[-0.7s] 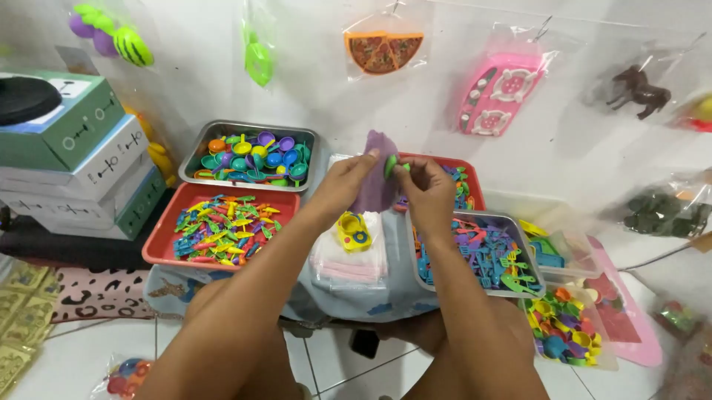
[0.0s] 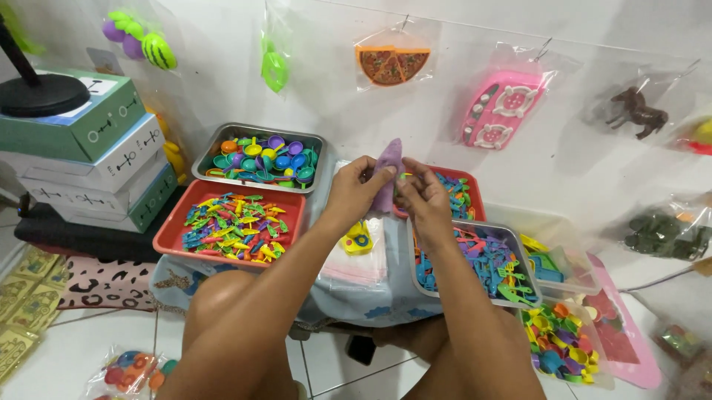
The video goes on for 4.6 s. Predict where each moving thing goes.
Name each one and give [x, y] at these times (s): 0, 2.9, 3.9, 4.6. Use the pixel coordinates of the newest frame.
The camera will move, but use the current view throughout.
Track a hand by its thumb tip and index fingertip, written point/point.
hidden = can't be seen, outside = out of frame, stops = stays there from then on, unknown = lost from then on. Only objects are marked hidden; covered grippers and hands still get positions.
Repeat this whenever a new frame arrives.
purple cloth: [387, 176] [396, 132] [384, 184] [383, 187]
green toy vegetable pair: [404, 178] [405, 136] [407, 173] [411, 177]
left hand: [395, 172]/[389, 176] [404, 144]/[393, 125] [401, 186]/[394, 174] [380, 176]/[387, 181]

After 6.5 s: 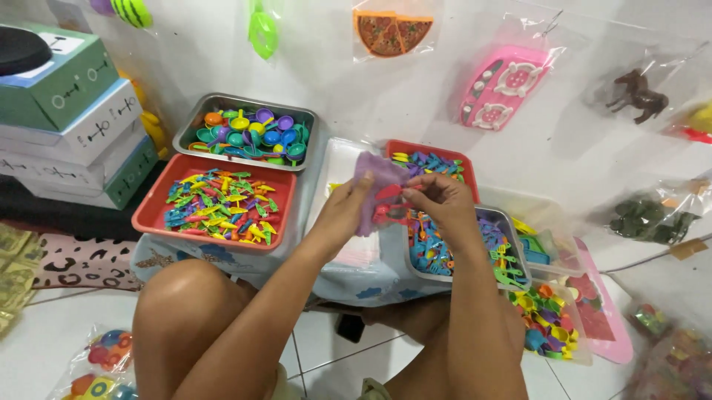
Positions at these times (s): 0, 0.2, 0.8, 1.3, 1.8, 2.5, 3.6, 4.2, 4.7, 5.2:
purple cloth: [377, 187] [375, 199] [380, 217] [376, 210] [372, 209] [373, 188] [350, 182] [373, 193] [369, 199] [365, 195]
red toy utensil set: [389, 206] [393, 199] [401, 224] [393, 224] [391, 227] [365, 268] [380, 225] [396, 195] [390, 203] [384, 186]
left hand: [367, 171]/[379, 192] [366, 182]/[375, 209] [373, 203]/[373, 202] [369, 199]/[370, 194] [377, 202]/[369, 184] [369, 184]/[367, 171] [341, 176]/[354, 180] [371, 186]/[374, 192] [377, 204]/[369, 199] [373, 199]/[370, 194]
right hand: [406, 193]/[410, 180] [402, 186]/[409, 167] [393, 191]/[389, 182] [391, 193]/[381, 184] [383, 193]/[383, 182] [385, 182]/[387, 167] [398, 216]/[389, 206] [402, 192]/[406, 183] [392, 201]/[394, 196] [379, 203]/[383, 179]

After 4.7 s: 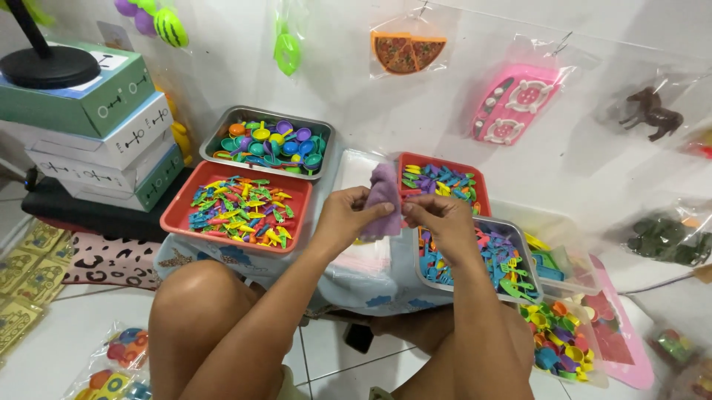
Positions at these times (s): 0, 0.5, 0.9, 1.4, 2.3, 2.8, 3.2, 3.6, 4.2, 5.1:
purple cloth: [383, 203] [379, 199] [384, 214] [380, 201] [382, 188] [346, 168] [355, 170] [372, 190] [386, 196] [380, 232]
red toy utensil set: [403, 208] [397, 191] [401, 189] [405, 190] [379, 206] [367, 214] [385, 212] stops
left hand: [390, 208]/[382, 204] [386, 203]/[384, 199] [392, 207]/[382, 219] [391, 204]/[383, 206] [389, 210]/[379, 204] [333, 163]/[356, 163] [340, 160]/[358, 162] [360, 178]/[370, 178] [385, 197]/[386, 176] [391, 209]/[377, 193]
right hand: [405, 207]/[407, 202] [392, 208]/[396, 186] [402, 198]/[400, 192] [396, 204]/[398, 199] [405, 200]/[403, 194] [386, 212]/[384, 204] [402, 183]/[409, 176] [395, 196]/[397, 187] [401, 198]/[400, 190] [384, 220]/[379, 208]

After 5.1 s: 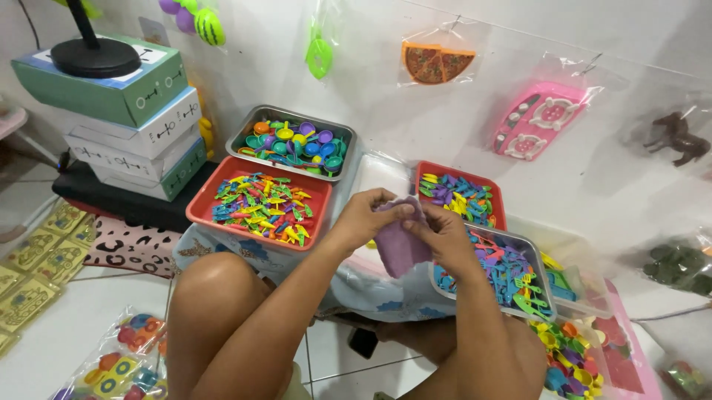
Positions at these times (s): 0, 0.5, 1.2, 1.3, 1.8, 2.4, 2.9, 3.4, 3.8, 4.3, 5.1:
purple cloth: [400, 237] [417, 242] [443, 229] [445, 228] [448, 226] [446, 224] [455, 209] [435, 190] [418, 205] [392, 196] [419, 203]
purple toy pan: hidden hidden hidden hidden hidden [333, 145] [349, 140] hidden hidden hidden [398, 197]
left hand: [413, 215]/[399, 198] [376, 195]/[352, 198] [298, 144]/[289, 140] [305, 145]/[296, 141] [314, 152]/[299, 148] [304, 149]/[302, 149] [345, 149]/[339, 148] [417, 204]/[418, 205] [402, 200]/[404, 197] [376, 192]/[380, 192] [392, 198]/[395, 195]
right hand: [405, 225]/[401, 214] [419, 242]/[420, 228] [445, 234]/[446, 222] [446, 232]/[449, 219] [449, 225]/[455, 213] [453, 226]/[452, 209] [477, 206]/[472, 198] [446, 217]/[435, 195] [421, 205]/[416, 189] [405, 197]/[391, 186] [427, 202]/[414, 205]

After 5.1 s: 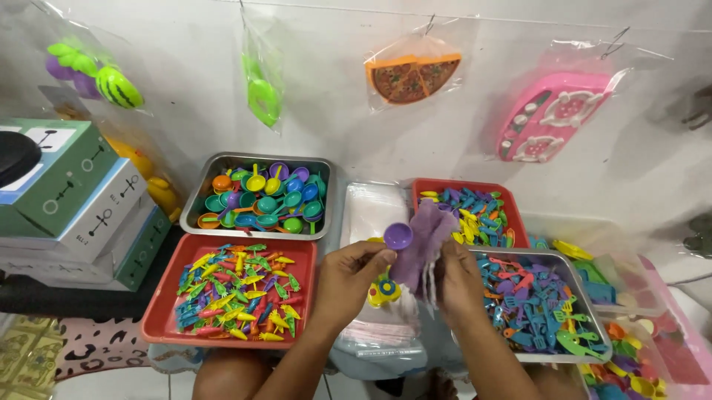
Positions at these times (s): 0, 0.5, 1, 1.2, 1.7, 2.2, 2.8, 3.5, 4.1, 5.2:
purple cloth: [424, 249] [409, 263] [426, 259] [469, 249] [439, 260] [423, 268] [416, 275] [432, 310] [415, 251] [408, 234]
purple toy pan: [397, 237] [396, 246] [366, 245] [371, 260] [401, 263] stops
yellow toy vegetable pair: hidden hidden hidden hidden hidden hidden [393, 256] [419, 285] hidden [402, 230]
left hand: [391, 263]/[394, 255] [397, 266]/[393, 252] [368, 239]/[371, 236] [357, 255]/[358, 250] [310, 255]/[316, 247] [242, 260]/[237, 260] [384, 267]/[387, 252] [406, 288]/[404, 278] [383, 232]/[392, 240] [401, 240]/[402, 227]
right hand: [433, 246]/[419, 253] [404, 265]/[405, 266] [428, 242]/[433, 272] [508, 223]/[456, 217] [451, 241]/[443, 234] [430, 246]/[422, 241] [422, 272]/[417, 255] [426, 312]/[425, 290] [401, 256]/[403, 242] [416, 240]/[415, 233]

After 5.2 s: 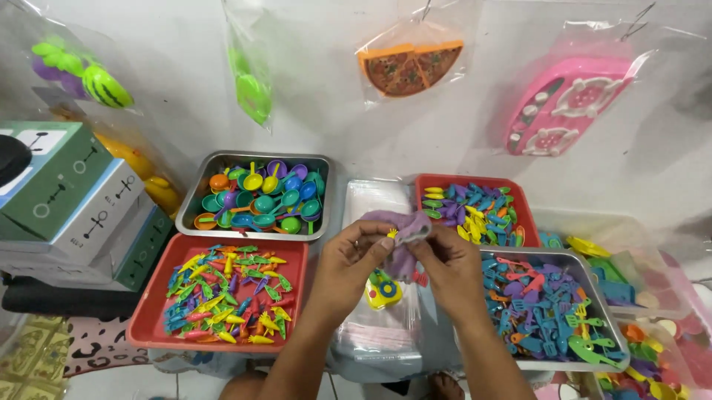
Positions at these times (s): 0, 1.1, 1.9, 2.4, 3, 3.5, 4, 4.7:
purple cloth: [400, 239] [419, 236] [404, 249] [399, 252] [438, 226] [399, 269] [398, 227] [394, 199]
yellow toy vegetable pair: [393, 234] [404, 240] [401, 238] [388, 245] [373, 253] stops
left hand: [391, 246]/[394, 231] [388, 245]/[386, 237] [391, 252]/[395, 246] [389, 262]/[394, 260] [361, 245]/[364, 237] [395, 254]/[381, 225] [350, 243]/[335, 219] [346, 293]/[348, 281]
right hand: [408, 245]/[408, 237] [432, 240]/[423, 245] [418, 243]/[409, 249] [403, 257]/[403, 250] [475, 221]/[456, 216] [409, 250]/[408, 254] [416, 205]/[415, 203] [370, 302]/[369, 276]

